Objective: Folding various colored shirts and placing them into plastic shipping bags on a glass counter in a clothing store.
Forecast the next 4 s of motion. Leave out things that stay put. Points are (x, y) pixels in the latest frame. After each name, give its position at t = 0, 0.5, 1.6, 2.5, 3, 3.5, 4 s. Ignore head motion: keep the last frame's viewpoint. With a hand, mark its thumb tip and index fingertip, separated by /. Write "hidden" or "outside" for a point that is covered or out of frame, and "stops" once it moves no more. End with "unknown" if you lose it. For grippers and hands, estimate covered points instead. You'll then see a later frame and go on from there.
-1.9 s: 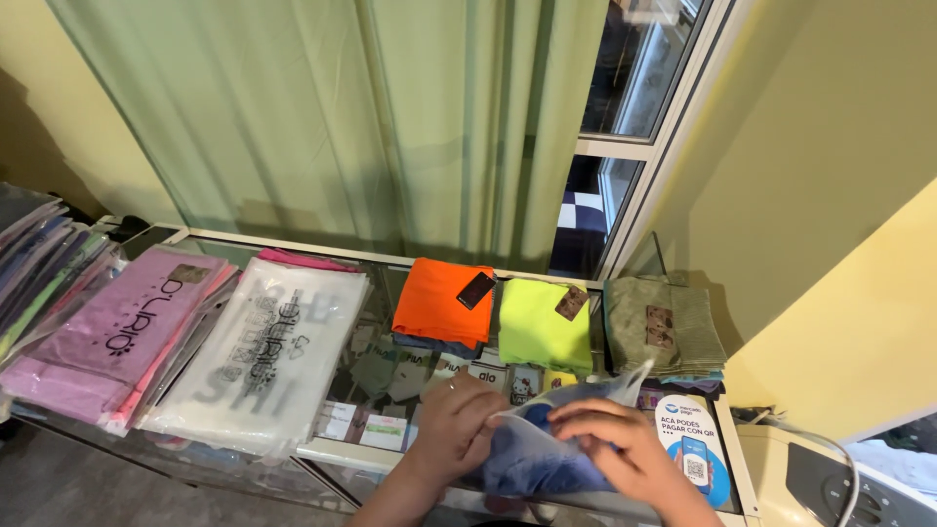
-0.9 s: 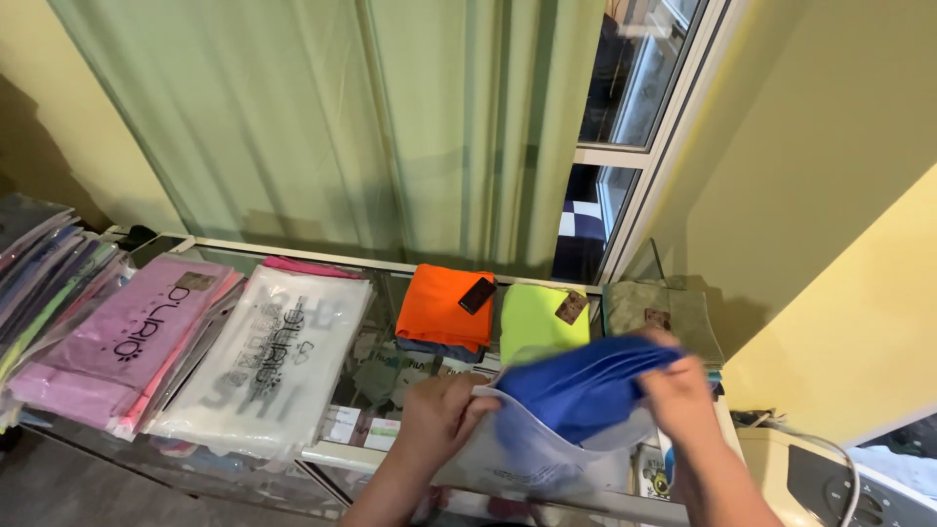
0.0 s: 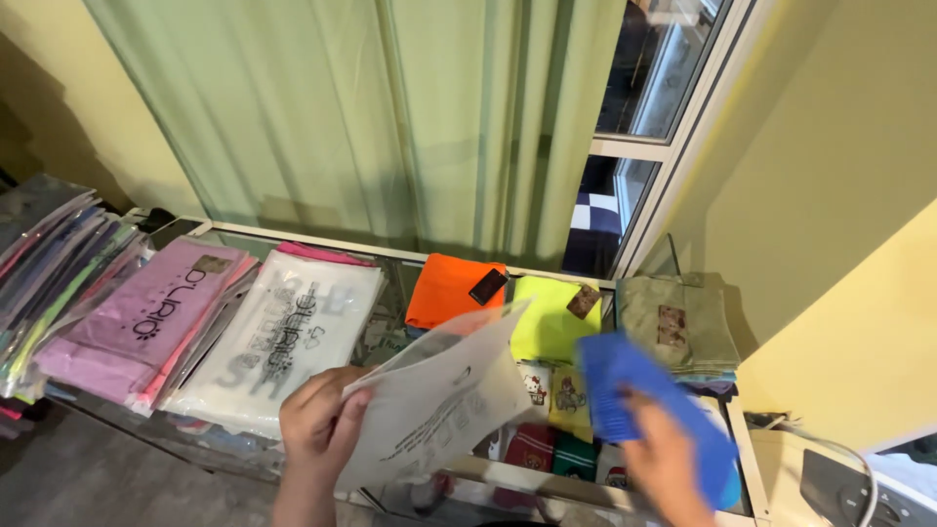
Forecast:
blue folded shirt: (654, 410) (582, 403) stops
frosted plastic zip bag: (436, 395) (443, 415) (487, 380) (527, 401) (557, 423) (595, 435) (609, 438)
left hand: (366, 390)/(372, 379) (377, 415)/(388, 399) (335, 357)/(348, 364) (619, 403)/(613, 396) (602, 390)/(591, 388) (549, 361)/(539, 357) (518, 347)/(508, 350)
right hand: (634, 426)/(628, 395) (573, 345)/(576, 309) (639, 325)/(633, 320) (623, 409)/(623, 405) (641, 413)/(640, 409) (738, 430)/(741, 424) (786, 442)/(790, 438)

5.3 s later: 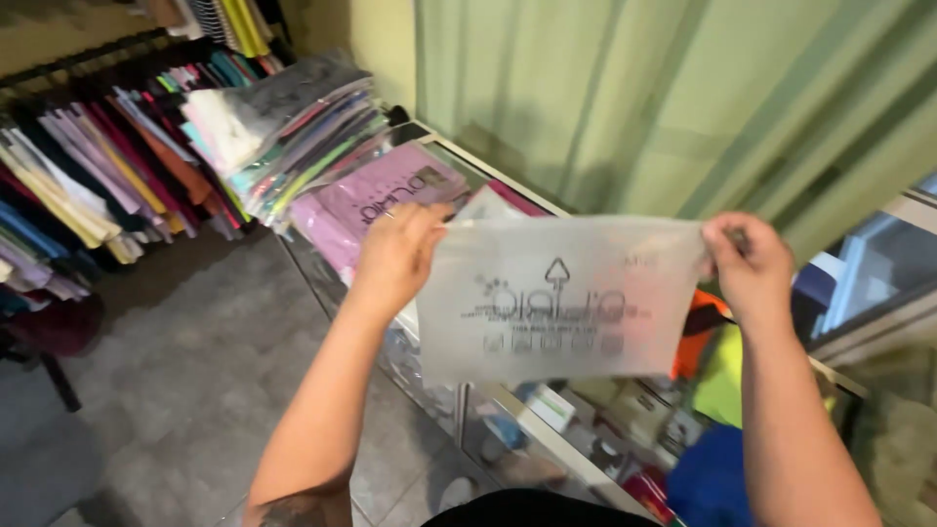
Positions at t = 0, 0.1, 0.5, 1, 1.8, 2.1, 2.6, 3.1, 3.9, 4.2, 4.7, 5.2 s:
blue folded shirt: (713, 480) (713, 480) hidden hidden hidden hidden hidden hidden outside outside outside outside
frosted plastic zip bag: (556, 300) (524, 267) (475, 256) (479, 284) stops
left hand: (445, 230)/(450, 214) (407, 210)/(411, 191) (460, 345)/(473, 339) (489, 320)/(482, 284) (486, 296)/(465, 258) (486, 297)/(464, 259) (488, 307)/(461, 264) (478, 318)/(455, 278) (628, 408)/(619, 395) (728, 489)/(686, 438) (731, 472)/(724, 444) (736, 521)/(705, 457)
right hand: (710, 230)/(713, 230) (675, 187)/(678, 188) (596, 211)/(606, 200) (522, 239)/(525, 222) (461, 251)/(464, 225) (461, 251)/(464, 224) (463, 243)/(473, 212) (475, 263)/(486, 222) (732, 521)/(746, 499) outside outside outside

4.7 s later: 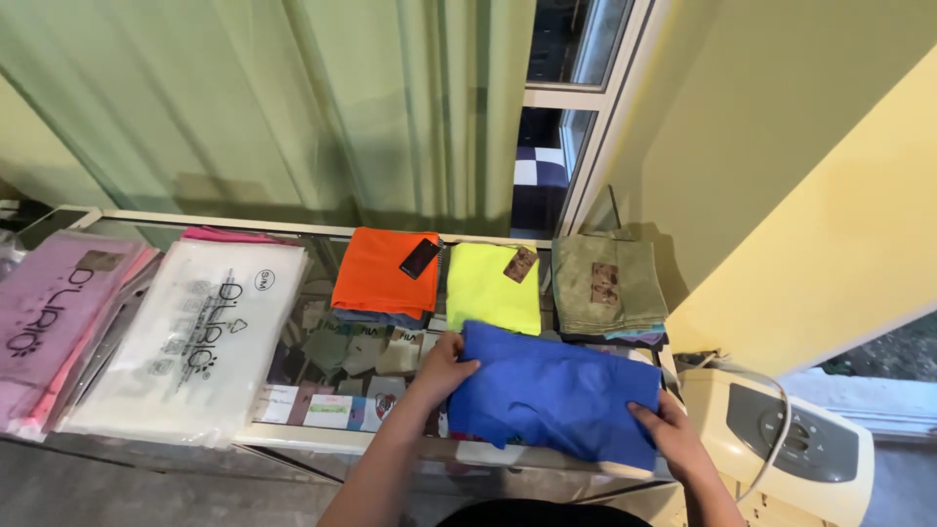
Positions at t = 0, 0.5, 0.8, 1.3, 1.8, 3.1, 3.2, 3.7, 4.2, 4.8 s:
blue folded shirt: (553, 395) (552, 406) (556, 411) (544, 401) (505, 395) (506, 405) (507, 405) (504, 406) (516, 405) (484, 394)
left hand: (478, 364)/(471, 345) (489, 400)/(466, 363) (486, 396)/(475, 362) (469, 388)/(453, 343) (479, 380)/(475, 375) (483, 393)/(474, 378) (482, 394)/(474, 378) (481, 394)/(473, 381) (483, 394)/(480, 383) (449, 399)/(446, 363)
right hand: (633, 406)/(633, 394) (624, 411)/(620, 400) (627, 414)/(626, 400) (625, 389)/(629, 373) (482, 424)/(474, 393) (502, 399)/(506, 376) (502, 399)/(507, 376) (504, 401)/(512, 395) (546, 410)/(552, 402) (506, 409)/(522, 367)

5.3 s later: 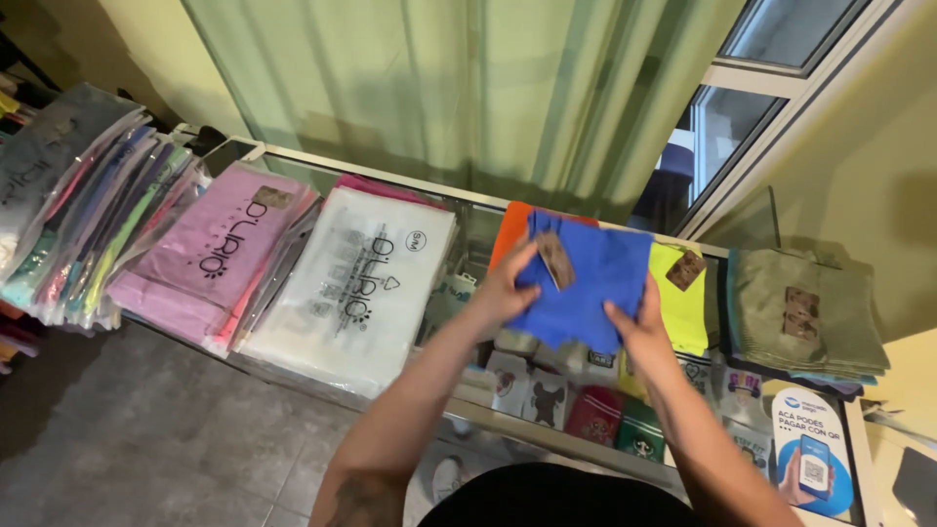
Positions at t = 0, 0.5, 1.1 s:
blue folded shirt: (580, 281) (555, 250) (559, 255)
left hand: (540, 293)/(540, 241) (515, 257)/(500, 221) (547, 245)/(521, 238)
right hand: (605, 298)/(641, 262) (587, 261)/(609, 243) (571, 252)/(578, 229)

